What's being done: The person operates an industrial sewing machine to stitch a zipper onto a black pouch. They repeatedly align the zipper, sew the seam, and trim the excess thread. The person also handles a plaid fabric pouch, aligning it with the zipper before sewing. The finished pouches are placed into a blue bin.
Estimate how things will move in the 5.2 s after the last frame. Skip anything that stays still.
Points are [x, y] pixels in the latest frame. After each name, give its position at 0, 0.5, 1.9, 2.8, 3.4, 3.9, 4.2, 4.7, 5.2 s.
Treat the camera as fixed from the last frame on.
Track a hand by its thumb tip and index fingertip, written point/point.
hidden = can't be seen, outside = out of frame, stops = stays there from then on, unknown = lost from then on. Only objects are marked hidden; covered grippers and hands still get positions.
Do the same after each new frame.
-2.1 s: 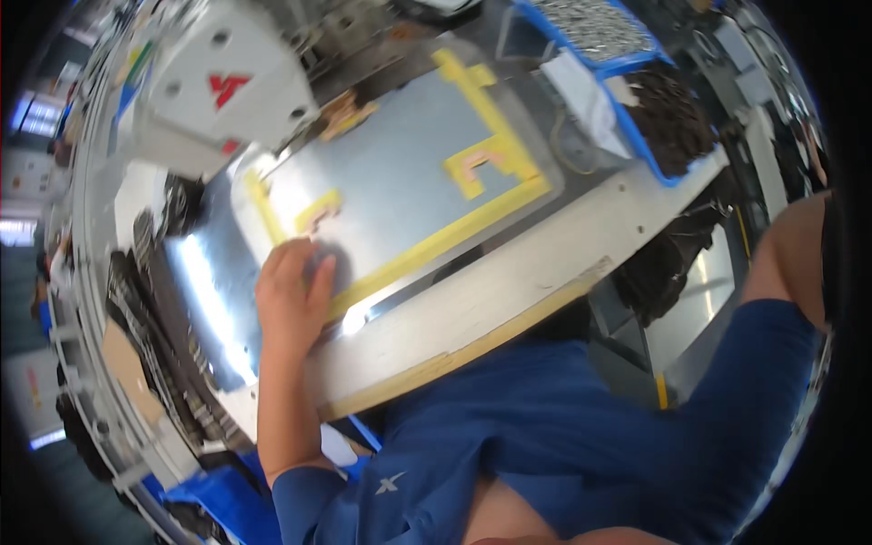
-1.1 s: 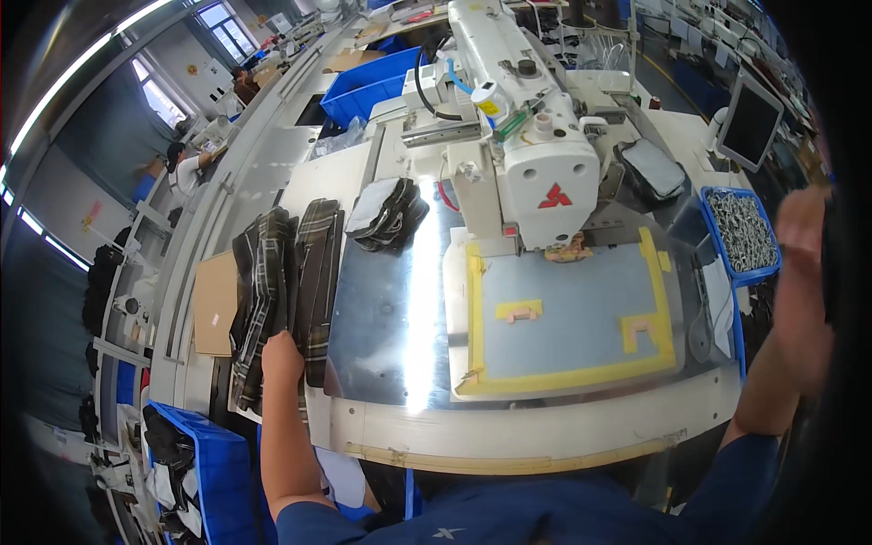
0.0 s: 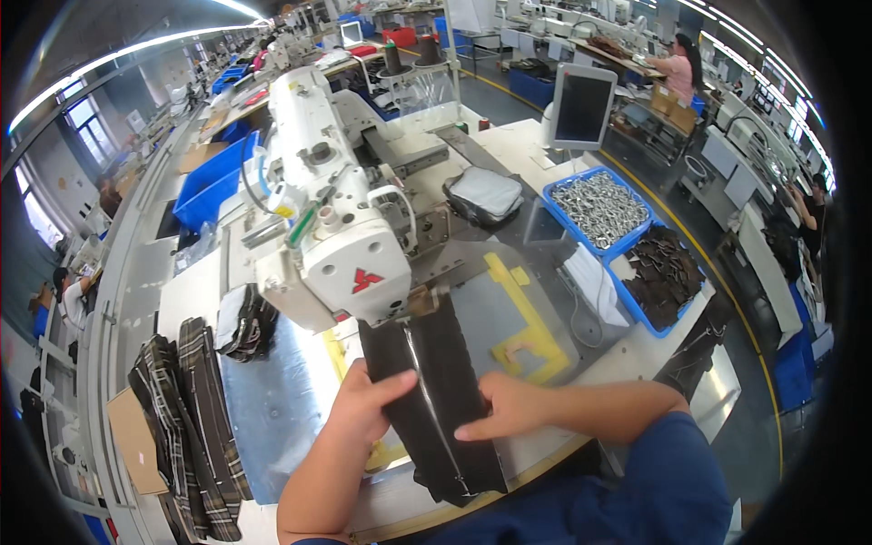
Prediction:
black and plaid zippered fabric panel: [429, 402] [432, 377] [451, 374] [433, 374] [429, 391] [429, 387] [438, 388] [429, 384] [430, 386]
left hand: [411, 372]/[410, 342] [439, 402]/[433, 372] [424, 436]/[435, 428] [408, 438]/[419, 437] [422, 456]/[428, 464] [413, 442]/[426, 442] [420, 456]/[410, 439] [404, 443]/[410, 432] [412, 446]/[419, 433]
right hand: [454, 427]/[440, 413] [442, 361]/[415, 342] [435, 407]/[412, 371] [442, 396]/[418, 353] [455, 424]/[456, 413] [459, 433]/[452, 416] [461, 433]/[460, 420] [463, 438]/[455, 427] [463, 444]/[456, 433]

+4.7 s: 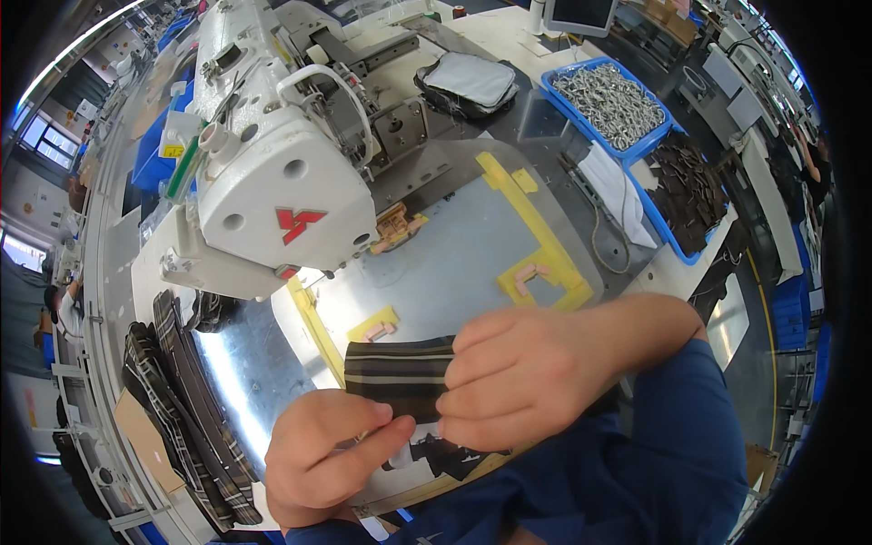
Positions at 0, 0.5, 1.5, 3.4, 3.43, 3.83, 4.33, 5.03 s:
black and plaid zippered fabric panel: [413, 395] [417, 396] [426, 378] [460, 328] [459, 326] [462, 330] [460, 328] [458, 336]
left hand: [396, 436]/[401, 429] [407, 439]/[413, 430] [442, 446]/[432, 414] [460, 340]/[414, 264] [460, 340]/[414, 264] [459, 342]/[414, 268] [447, 346]/[403, 269] [442, 337]/[402, 264]
right hand: [472, 432]/[460, 421] [473, 441]/[462, 430] [475, 429]/[464, 413] [432, 257]/[435, 234] [433, 267]/[432, 241] [433, 308]/[422, 272] [478, 278]/[482, 248] [660, 212]/[658, 195]

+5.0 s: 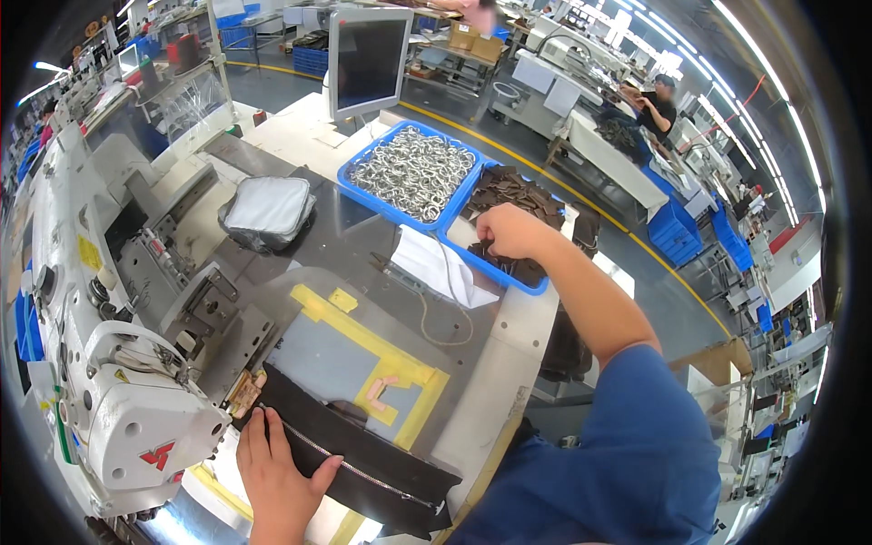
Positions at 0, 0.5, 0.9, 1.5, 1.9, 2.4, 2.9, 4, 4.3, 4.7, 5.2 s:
black and plaid zippered fabric panel: [347, 456] [343, 454] [343, 454] [347, 456] [347, 455] [344, 455] [346, 459] [336, 477] [337, 477] [337, 475] [345, 456]
small dark brown leather tab: [482, 247] [323, 343] [306, 375] [284, 418] [283, 419] [277, 413] [272, 407] hidden hidden hidden hidden
left hand: [335, 462]/[267, 415] [345, 460]/[290, 421] [351, 460]/[302, 426] [351, 463]/[307, 429] [350, 462]/[307, 429] [336, 457]/[280, 422] [331, 460]/[276, 422] [322, 468]/[257, 432] [324, 469]/[258, 435] [323, 468]/[260, 434] [327, 461]/[273, 425]
right hand: [494, 252]/[487, 237] [328, 337]/[319, 327] [275, 393]/[269, 386] [297, 412]/[286, 405] [296, 413]/[283, 406] [294, 413]/[284, 406] [302, 415]/[296, 405] [282, 416]/[272, 414] [284, 420]/[269, 416] [288, 425]/[275, 421] [301, 373]/[292, 365]

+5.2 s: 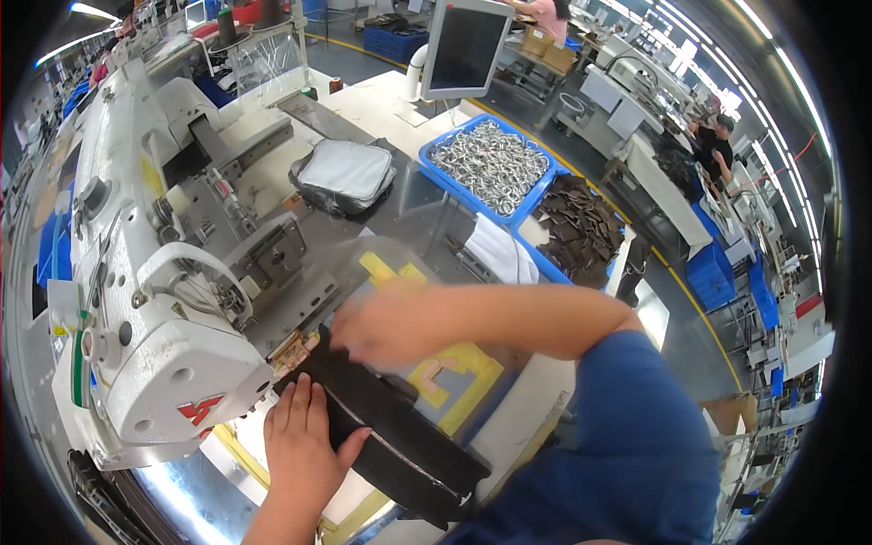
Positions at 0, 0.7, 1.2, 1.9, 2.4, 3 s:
small silver metal fitting: hidden [477, 176] [321, 381] [317, 373] hidden hidden
left hand: [360, 436]/[314, 390] [366, 429]/[320, 386] [371, 434]/[334, 392] [377, 439]/[328, 389] [375, 437]/[323, 381] [365, 434]/[320, 382]
right hand: [359, 341]/[348, 332] [480, 174]/[477, 167] [334, 371]/[329, 367] [328, 372]/[333, 361] [348, 374]/[328, 362] [345, 376]/[331, 365]

